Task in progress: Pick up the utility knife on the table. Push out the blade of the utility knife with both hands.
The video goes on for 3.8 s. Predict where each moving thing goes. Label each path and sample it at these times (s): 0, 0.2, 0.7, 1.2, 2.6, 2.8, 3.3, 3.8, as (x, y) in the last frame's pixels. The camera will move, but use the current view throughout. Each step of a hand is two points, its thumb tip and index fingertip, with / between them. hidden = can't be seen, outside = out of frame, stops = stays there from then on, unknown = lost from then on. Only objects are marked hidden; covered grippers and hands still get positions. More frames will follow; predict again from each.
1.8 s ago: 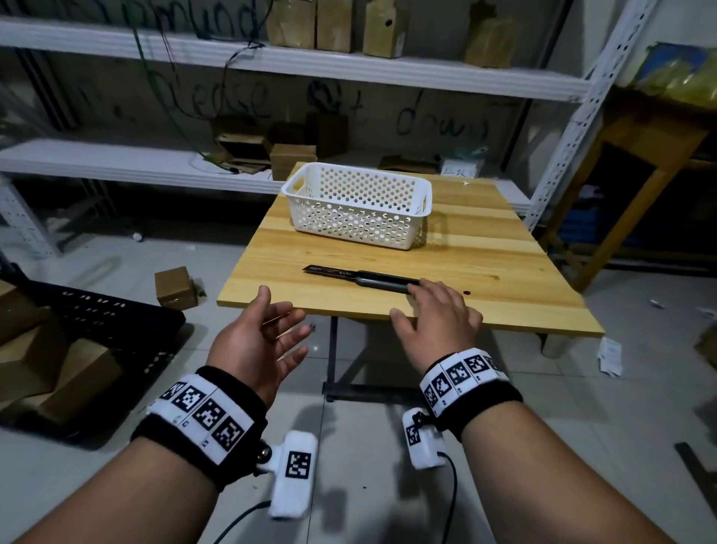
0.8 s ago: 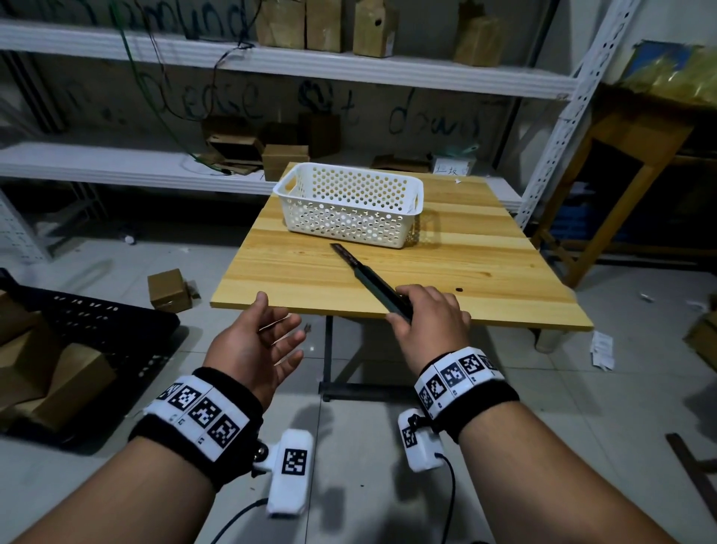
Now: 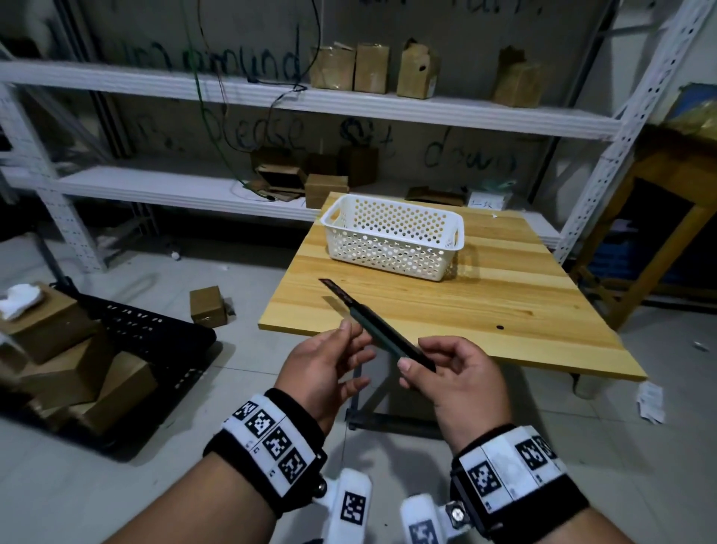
dark green utility knife: (383, 331) (365, 337) (384, 358) (386, 360) (392, 361) (389, 362) stops
left hand: (344, 322)/(363, 328) (352, 326)/(362, 333) (366, 333)/(386, 351) (369, 333)/(389, 333) (379, 347)/(389, 339) (378, 348)/(387, 340) (375, 344)/(390, 339) (374, 344)/(392, 342)
right hand: (403, 370)/(419, 348) (388, 394)/(401, 356) (403, 346)/(370, 376) (398, 349)/(369, 388) (397, 345)/(386, 400) (396, 346)/(385, 401) stops

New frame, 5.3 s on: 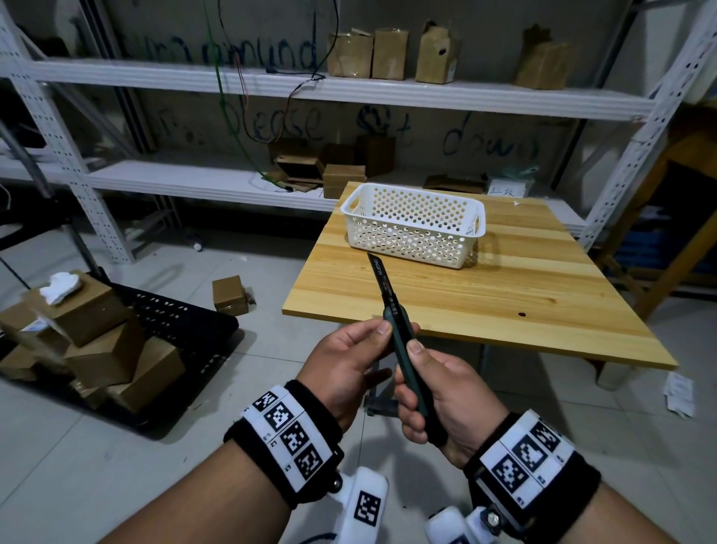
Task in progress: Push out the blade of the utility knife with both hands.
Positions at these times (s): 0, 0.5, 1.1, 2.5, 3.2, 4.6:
left hand: (391, 328)/(414, 329) (390, 322)/(406, 325) (392, 327)/(411, 325) (383, 324)/(403, 323) stops

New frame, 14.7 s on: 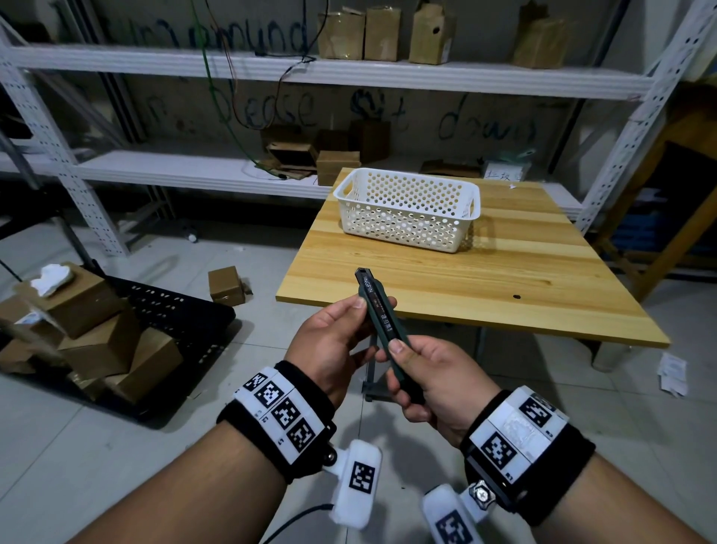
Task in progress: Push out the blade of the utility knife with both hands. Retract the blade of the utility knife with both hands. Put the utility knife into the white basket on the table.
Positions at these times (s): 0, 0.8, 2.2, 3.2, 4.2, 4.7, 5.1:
dark green utility knife: (390, 337) (388, 336) (397, 306) (398, 304) (429, 216) (413, 192) (410, 200)
left hand: (362, 303)/(379, 300) (360, 303)/(380, 301) (348, 300)/(352, 295) (348, 298)/(352, 291) (384, 225)/(384, 201) (385, 190)/(380, 178) (383, 196)/(380, 186)
right hand: (392, 342)/(379, 358) (388, 350)/(374, 357) (440, 307)/(439, 293) (442, 308)/(440, 295) (464, 229)/(472, 213) (438, 204)/(446, 194) (437, 207)/(446, 203)

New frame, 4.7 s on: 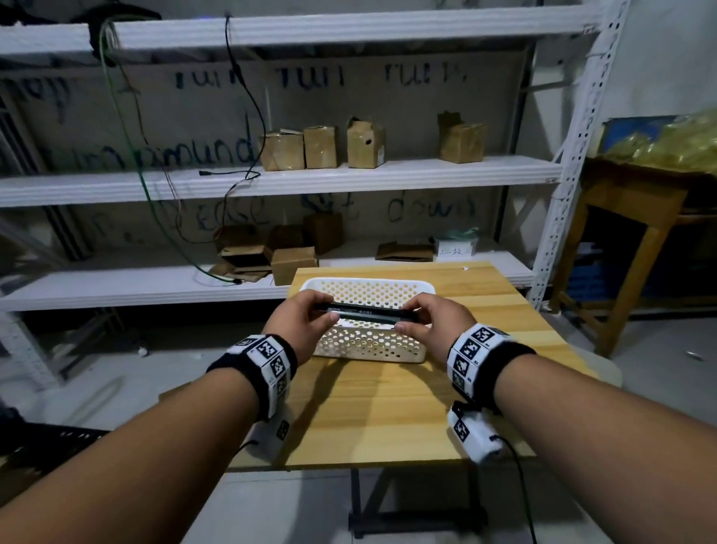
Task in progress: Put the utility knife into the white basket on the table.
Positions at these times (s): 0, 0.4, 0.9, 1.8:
dark green utility knife: (367, 313) (365, 322) (371, 346) hidden
white perforated plastic basket: (367, 322) (360, 335) (365, 362) (366, 359)
left hand: (338, 315)/(332, 300) (337, 320)/(333, 309) (342, 346)/(336, 336) (341, 373)/(329, 371)
right hand: (395, 325)/(401, 311) (394, 329)/(404, 320) (399, 363)/(414, 346) (417, 368)/(416, 357)

